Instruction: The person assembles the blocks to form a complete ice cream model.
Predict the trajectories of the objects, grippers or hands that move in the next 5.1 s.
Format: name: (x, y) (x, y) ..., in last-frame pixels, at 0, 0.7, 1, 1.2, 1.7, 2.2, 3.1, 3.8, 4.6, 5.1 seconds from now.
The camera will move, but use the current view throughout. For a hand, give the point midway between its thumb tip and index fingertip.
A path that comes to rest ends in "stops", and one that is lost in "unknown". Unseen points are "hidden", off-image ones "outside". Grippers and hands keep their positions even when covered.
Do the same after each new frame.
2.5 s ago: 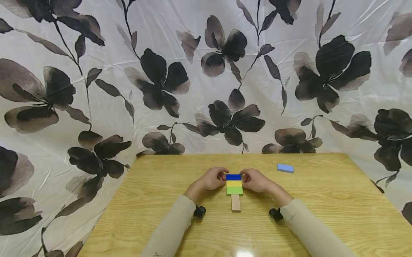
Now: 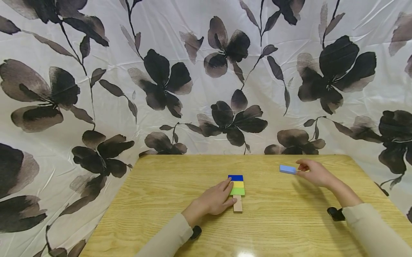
light blue block: (288, 169) (288, 169) (288, 169) (288, 169) (288, 169) (287, 170) (287, 172) (279, 173) (269, 174) (265, 175)
right hand: (288, 167) (292, 168) (290, 170) (289, 170) (286, 171) (285, 173) (284, 176) (276, 177) (267, 177) (264, 177)

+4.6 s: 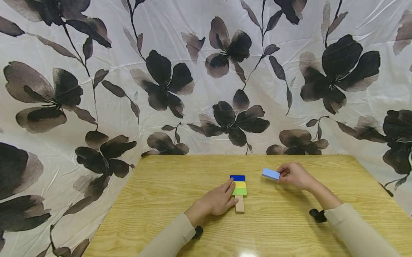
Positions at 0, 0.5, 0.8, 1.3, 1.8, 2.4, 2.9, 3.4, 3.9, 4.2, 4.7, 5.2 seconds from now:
light blue block: (271, 174) (267, 175) (264, 175) (258, 176) (253, 176) (244, 172) (240, 171) (238, 171) stops
right hand: (269, 177) (266, 178) (263, 178) (257, 178) (251, 177) (243, 173) (240, 172) (237, 171) stops

